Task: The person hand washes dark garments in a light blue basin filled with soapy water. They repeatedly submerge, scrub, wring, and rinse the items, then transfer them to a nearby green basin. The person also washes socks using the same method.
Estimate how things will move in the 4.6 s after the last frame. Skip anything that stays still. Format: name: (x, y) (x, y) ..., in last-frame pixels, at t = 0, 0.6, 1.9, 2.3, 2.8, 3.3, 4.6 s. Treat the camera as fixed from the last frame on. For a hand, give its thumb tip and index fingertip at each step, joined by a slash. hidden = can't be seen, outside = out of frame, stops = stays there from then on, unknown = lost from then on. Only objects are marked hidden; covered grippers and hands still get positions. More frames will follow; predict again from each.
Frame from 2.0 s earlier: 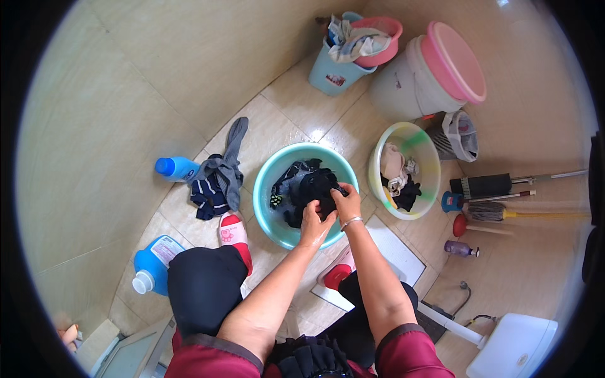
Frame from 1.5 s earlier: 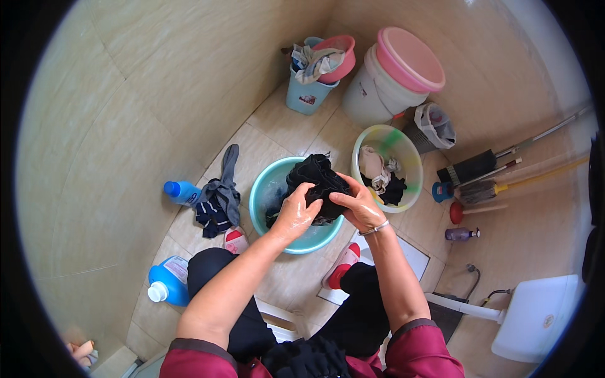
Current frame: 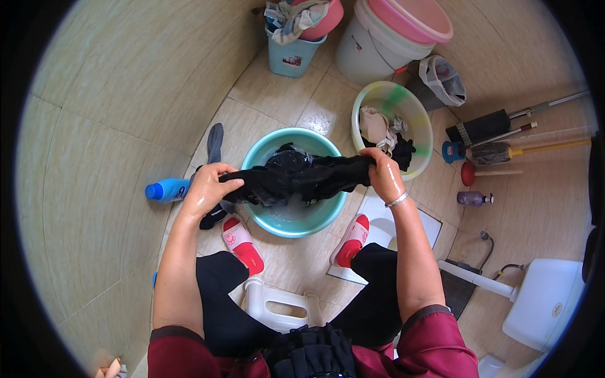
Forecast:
black shorts with green print: (298, 177) (307, 177) (298, 189) (291, 186) (278, 198) (299, 185) (297, 179)
left hand: (239, 185)/(235, 179) (259, 188)/(256, 178) (270, 184)/(272, 175) (298, 197)/(309, 177) (296, 200)/(293, 187) (282, 176)/(290, 167) (289, 211)/(297, 187)
right hand: (372, 167)/(363, 151) (366, 165)/(364, 157) (345, 179)/(342, 172) (316, 188)/(310, 173) (304, 193)/(301, 184) (330, 171)/(328, 164) (307, 196)/(306, 182)

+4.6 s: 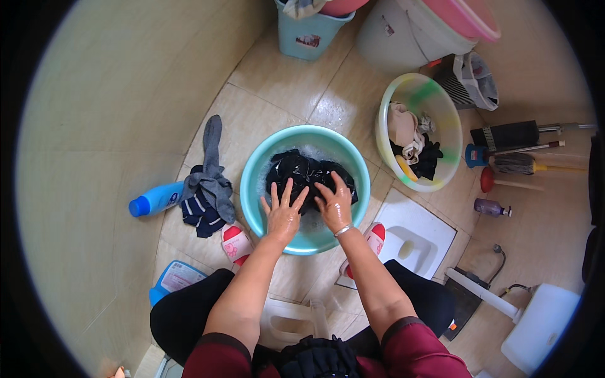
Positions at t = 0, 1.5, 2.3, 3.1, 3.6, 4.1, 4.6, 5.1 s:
black shorts with green print: (308, 180) (351, 233) (303, 182) (303, 194) (329, 203) (347, 228) (366, 208) (336, 221)
left hand: (298, 214)/(308, 189) (281, 252)/(295, 228) (293, 202)/(298, 176) (290, 189)/(290, 177) (292, 203)/(305, 187) (327, 218)/(346, 197) (346, 222)/(352, 194) (318, 176)/(329, 163)
right hand: (318, 199)/(318, 184) (416, 221)/(413, 195) (311, 196)/(308, 171) (313, 181)/(315, 172) (363, 199)/(356, 176) (391, 220)/(379, 222) (405, 190)/(394, 173) (323, 269)/(358, 168)

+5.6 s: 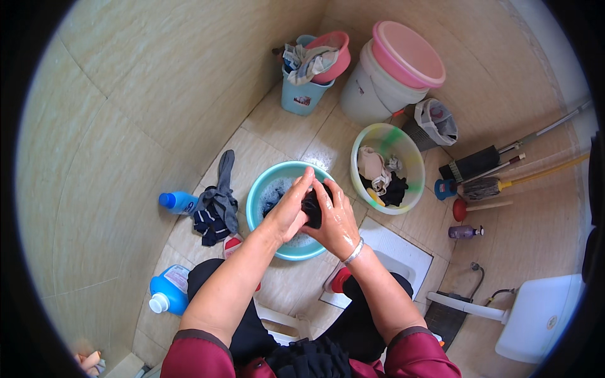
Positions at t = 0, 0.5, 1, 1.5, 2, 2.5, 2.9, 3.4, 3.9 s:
black shorts with green print: (313, 204) (310, 211) (311, 207) (291, 197) (301, 188) (298, 203) (310, 212) (309, 225) (306, 193)
left hand: (307, 166)/(320, 174) (295, 205)/(321, 233) (301, 189)/(314, 187) (321, 196)/(317, 190) (339, 205)/(332, 190) (314, 189)/(321, 193) (297, 189)/(312, 188) (305, 239)/(313, 244) (315, 253)/(305, 250)
right hand: (304, 229)/(315, 181) (326, 218)/(330, 193) (334, 211)/(343, 201) (328, 201)/(317, 206) (318, 206)/(308, 216) (329, 207)/(313, 215) (306, 220)/(285, 226) (308, 199)/(301, 201) (306, 209)/(315, 198)

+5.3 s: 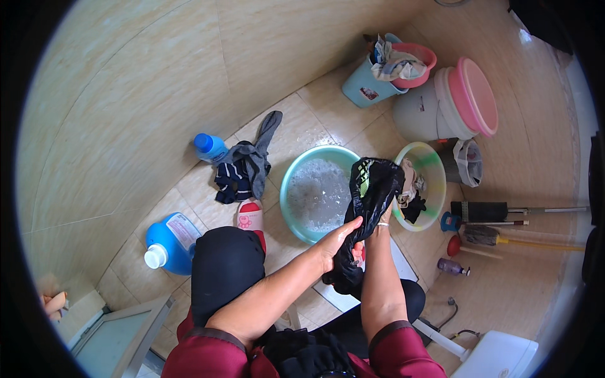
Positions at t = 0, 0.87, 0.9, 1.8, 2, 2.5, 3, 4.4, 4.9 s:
black shorts with green print: (367, 210) (376, 194) (376, 194) (335, 225) (331, 216) (389, 220) (377, 220) (373, 194) (371, 196)
left hand: (360, 218)/(370, 232) (388, 225)/(370, 195) (387, 224)/(372, 195) (378, 243)/(375, 200) (377, 245)/(373, 198) (400, 231)/(391, 207) (393, 211)/(387, 205) (357, 177)/(347, 192) (338, 204)/(318, 210)
right hand: (395, 181)/(376, 168) (387, 190)/(380, 180) (393, 189)/(382, 178) (383, 184)/(382, 181) (387, 178)/(379, 176) (422, 183)/(405, 160) (415, 176)/(409, 170) (405, 173)/(416, 166) (407, 165)/(416, 159)

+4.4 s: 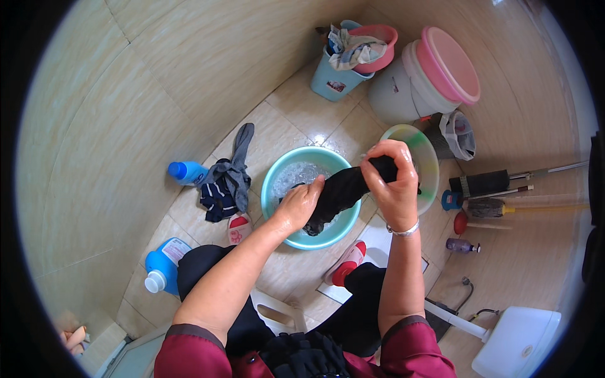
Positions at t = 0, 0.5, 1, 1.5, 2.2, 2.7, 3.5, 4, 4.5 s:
black shorts with green print: (340, 192) (339, 195) (346, 200) (326, 168) (381, 170) (381, 168) (338, 157) (297, 125) (362, 168)
left hand: (323, 177)/(320, 193) (312, 207)/(297, 216) (323, 178)/(350, 205) (308, 136)/(329, 143) (382, 182)/(387, 183) (379, 165)/(392, 176) (332, 140)/(351, 146) (296, 127)/(308, 119) (337, 215)/(348, 184)
right hand: (367, 165)/(376, 155) (364, 157)/(369, 149) (293, 281)/(288, 272) (394, 184)/(400, 179) (376, 197)/(343, 178) (373, 188)/(340, 182) (344, 180)/(323, 182) (311, 208)/(313, 204) (413, 160)/(395, 149)

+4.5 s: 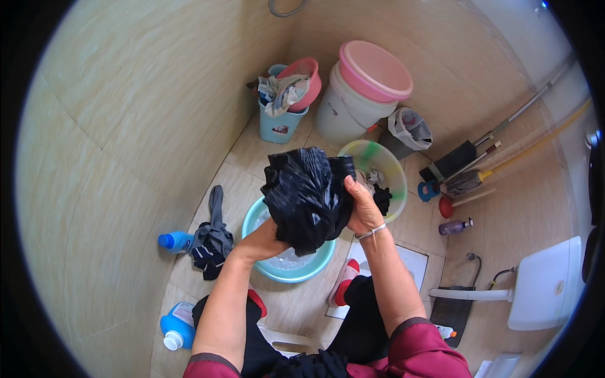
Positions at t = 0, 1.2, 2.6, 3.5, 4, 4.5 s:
black shorts with green print: (307, 198) (316, 192) (310, 199) (283, 246) (258, 256) (296, 234)
left hand: (299, 243)/(302, 215) (236, 184)/(235, 173) (207, 191)/(217, 181) (288, 253)/(284, 234) (291, 255)/(284, 251) (276, 227)/(281, 224)
right hand: (346, 176)/(331, 172) (404, 185)/(399, 168) (404, 191)/(400, 180) (293, 251)/(295, 232) (292, 251)/(289, 239) (316, 225)/(317, 220)

